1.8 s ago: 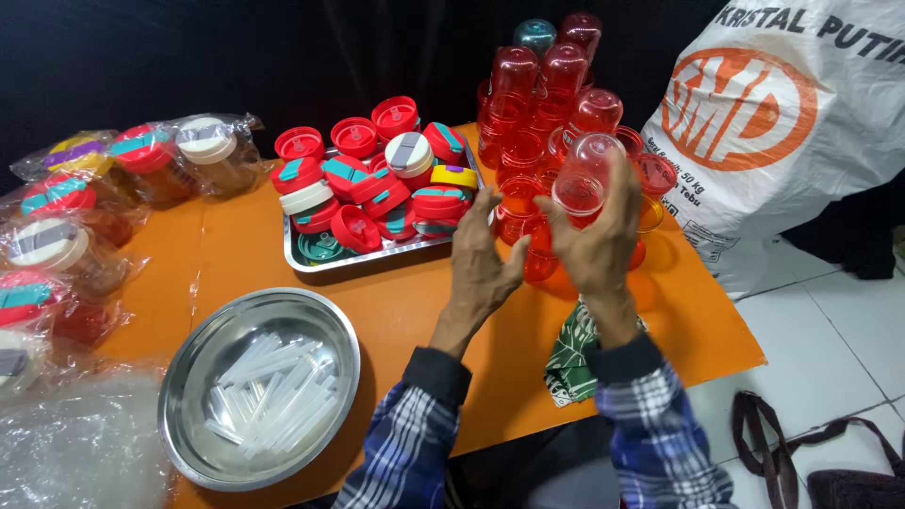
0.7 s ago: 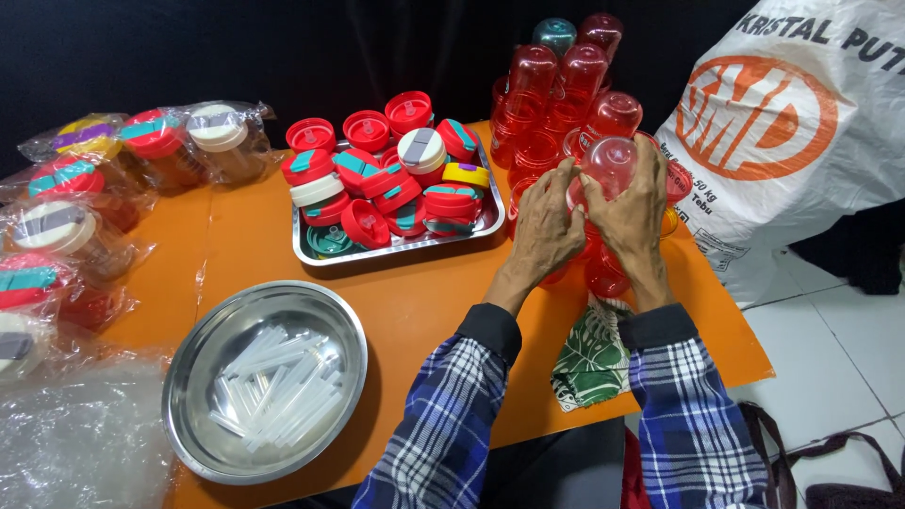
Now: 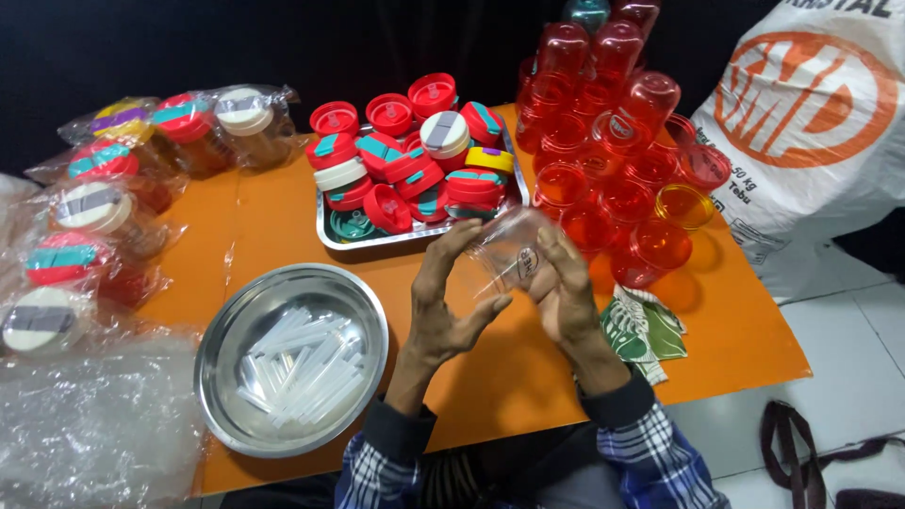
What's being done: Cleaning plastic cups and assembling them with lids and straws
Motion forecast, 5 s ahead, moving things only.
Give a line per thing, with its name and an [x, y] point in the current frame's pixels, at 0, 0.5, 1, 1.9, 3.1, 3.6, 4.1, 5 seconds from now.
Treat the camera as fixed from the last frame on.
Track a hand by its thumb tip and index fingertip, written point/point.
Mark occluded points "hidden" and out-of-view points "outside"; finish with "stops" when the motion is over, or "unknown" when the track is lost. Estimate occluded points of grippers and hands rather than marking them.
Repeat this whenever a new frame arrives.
clear plastic cup: [505, 256] [452, 297] [440, 291] [450, 286] [451, 279] [436, 286] [439, 294] [450, 296]
green and white leaf-print cloth: [643, 332] [643, 332] [643, 332] [488, 318] [455, 296] [433, 310] stops
left hand: [516, 301]/[482, 227] [480, 311]/[419, 257] [471, 307]/[422, 262] [473, 312]/[436, 267] [449, 306]/[422, 257] [427, 276]/[421, 270] [430, 272]/[422, 263] [417, 271]/[430, 262]
right hand: [546, 235]/[527, 207] [493, 281]/[461, 292] [560, 362]/[582, 329] [513, 353]/[497, 332] [454, 318]/[452, 303] [434, 354]/[427, 323] [452, 342]/[445, 318] [405, 359]/[423, 300]

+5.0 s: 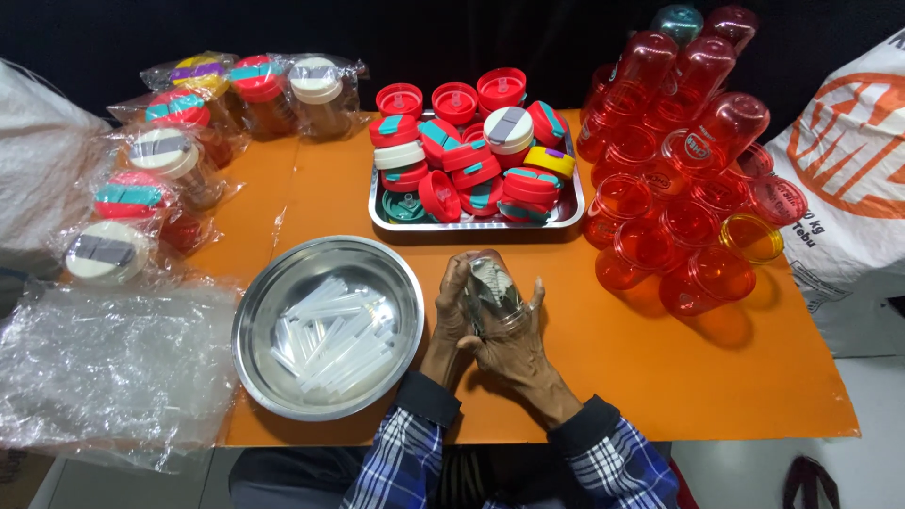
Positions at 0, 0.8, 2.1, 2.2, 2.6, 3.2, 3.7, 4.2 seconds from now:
green and white leaf-print cloth: [493, 290] [486, 291] [493, 291] [501, 285] [501, 288] [483, 295] [589, 311] [501, 276]
left hand: [466, 260]/[478, 253] [473, 261]/[479, 258] [482, 267]/[481, 257] [484, 266]/[477, 253] [491, 268]/[478, 258] [479, 253]/[476, 259] [466, 256]/[474, 257] [463, 257]/[476, 250]
right hand: [443, 344]/[466, 289] [494, 391]/[499, 351] [457, 347]/[465, 294] [455, 342]/[477, 284] [459, 338]/[473, 288] [469, 338]/[471, 304] [610, 337]/[614, 317] [503, 285]/[491, 253]

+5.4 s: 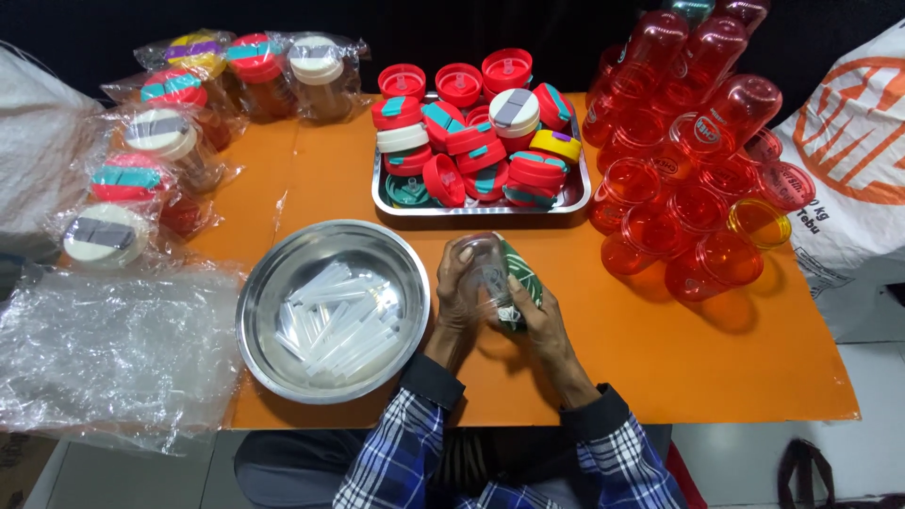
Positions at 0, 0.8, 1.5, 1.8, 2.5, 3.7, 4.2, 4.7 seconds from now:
clear plastic cup: [484, 277] [488, 267] [489, 271] [496, 266] [502, 274] [493, 265] [497, 259] [495, 256]
green and white leaf-print cloth: [518, 284] [522, 277] [526, 283] [528, 272] [526, 282] [637, 329] [661, 317] [661, 317]
left hand: [481, 251]/[504, 240] [478, 245]/[478, 236] [480, 256]/[482, 240] [481, 252]/[484, 230] [500, 259]/[494, 237] [458, 241]/[462, 246] [466, 244]/[478, 239] [456, 233]/[491, 249]
right hand: [502, 268]/[498, 289] [517, 248]/[506, 286] [519, 257]/[493, 275] [511, 288]/[528, 261] [531, 245]/[496, 263] [638, 333]/[662, 337] [636, 320]/[680, 307] [483, 308]/[518, 230]

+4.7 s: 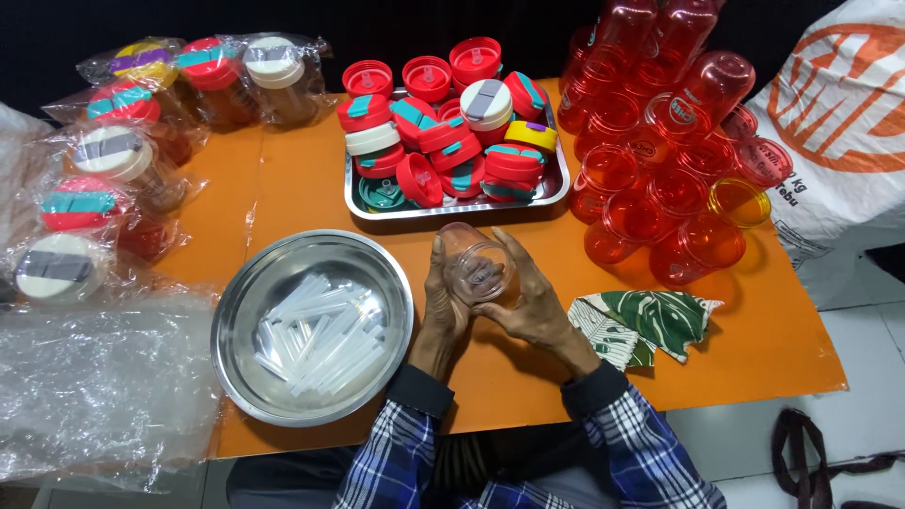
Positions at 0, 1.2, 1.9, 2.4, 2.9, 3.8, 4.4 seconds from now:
clear plastic cup: [472, 263] [543, 226] [542, 226] [529, 234] stops
left hand: [433, 237]/[471, 250] [503, 280]/[510, 240] [502, 281]/[507, 243] [488, 279]/[494, 267] [475, 268]/[463, 257] [459, 169]/[460, 132] [455, 186]/[465, 138]
right hand: [468, 310]/[497, 229] [514, 235]/[580, 199] [515, 251]/[575, 214] [517, 292]/[552, 258] [488, 238]/[504, 241] [479, 131]/[482, 96] [467, 136]/[489, 96]

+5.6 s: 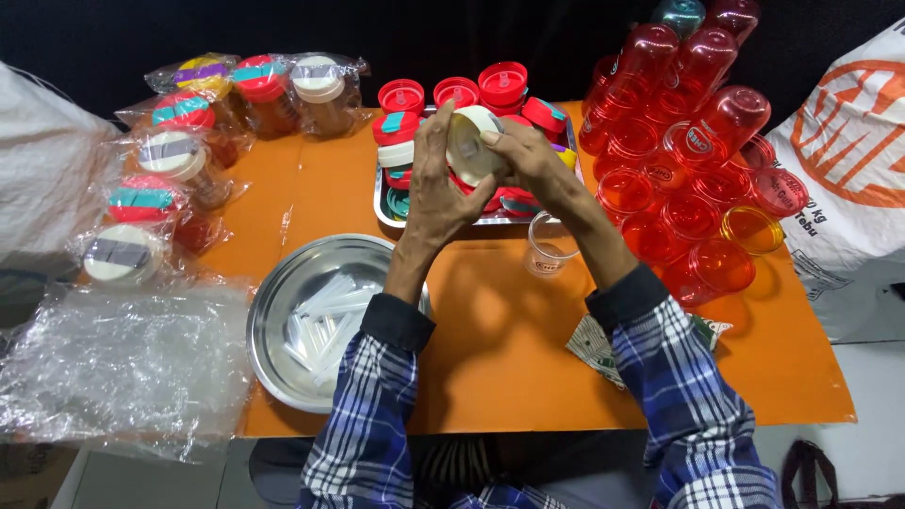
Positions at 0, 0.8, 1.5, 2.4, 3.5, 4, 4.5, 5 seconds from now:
green and white leaf-print cloth: [622, 346] [622, 346] [623, 339] [597, 341] [471, 306] [444, 316] [434, 313] [477, 316]
white lid with grey flap: [477, 144] [497, 293] [485, 356] [472, 334] [468, 310] [472, 306] [477, 301] [468, 308]
left hand: [497, 173]/[451, 98] [530, 333]/[466, 250] [486, 374]/[487, 318] [456, 334]/[468, 305] [437, 288]/[473, 277] [451, 289]/[486, 290] [458, 298]/[489, 293] [443, 279]/[483, 280]
right hand: [487, 137]/[478, 136] [541, 308]/[544, 296] [588, 365]/[607, 333] [595, 356]/[591, 345] [489, 351]/[489, 314] [472, 327]/[472, 290] [485, 318]/[455, 305] [480, 338]/[490, 328]

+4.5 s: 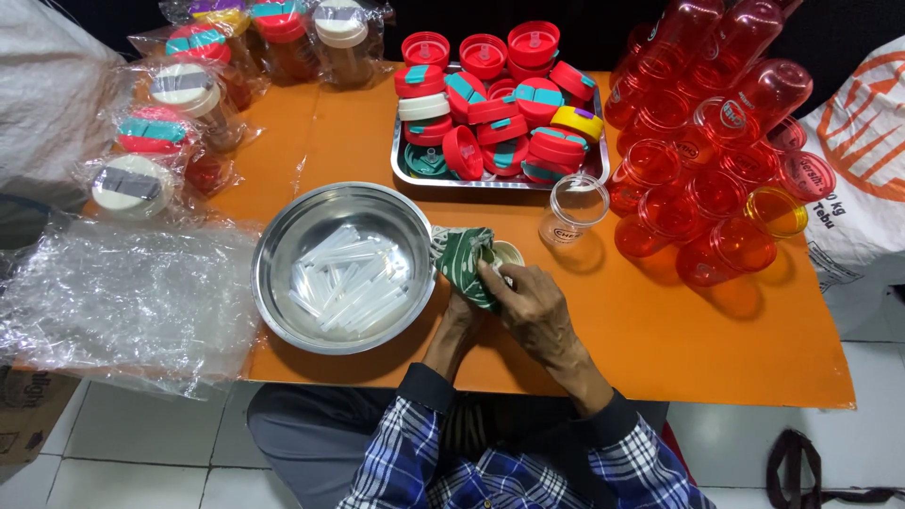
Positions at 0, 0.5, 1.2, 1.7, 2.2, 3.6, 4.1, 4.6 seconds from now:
green and white leaf-print cloth: [467, 262] [507, 270] [496, 248] [512, 279] [513, 244] [501, 270] [513, 295] [492, 282]
white lid with grey flap: [498, 263] [489, 269] [486, 276] [491, 271] [496, 289] [491, 275] stops
left hand: [478, 259]/[508, 258] [464, 240]/[504, 243] [461, 250]/[492, 246] [464, 243]/[505, 255] [476, 245]/[512, 247] [464, 248]/[493, 253] [453, 246]/[488, 249] [459, 246]/[486, 250]
right hand: [505, 280]/[476, 264] [499, 300]/[508, 292] [497, 289]/[517, 304] [506, 312]/[497, 293] [509, 276]/[499, 270] [516, 271]/[513, 276] [512, 287]/[511, 267] [506, 311]/[494, 298]

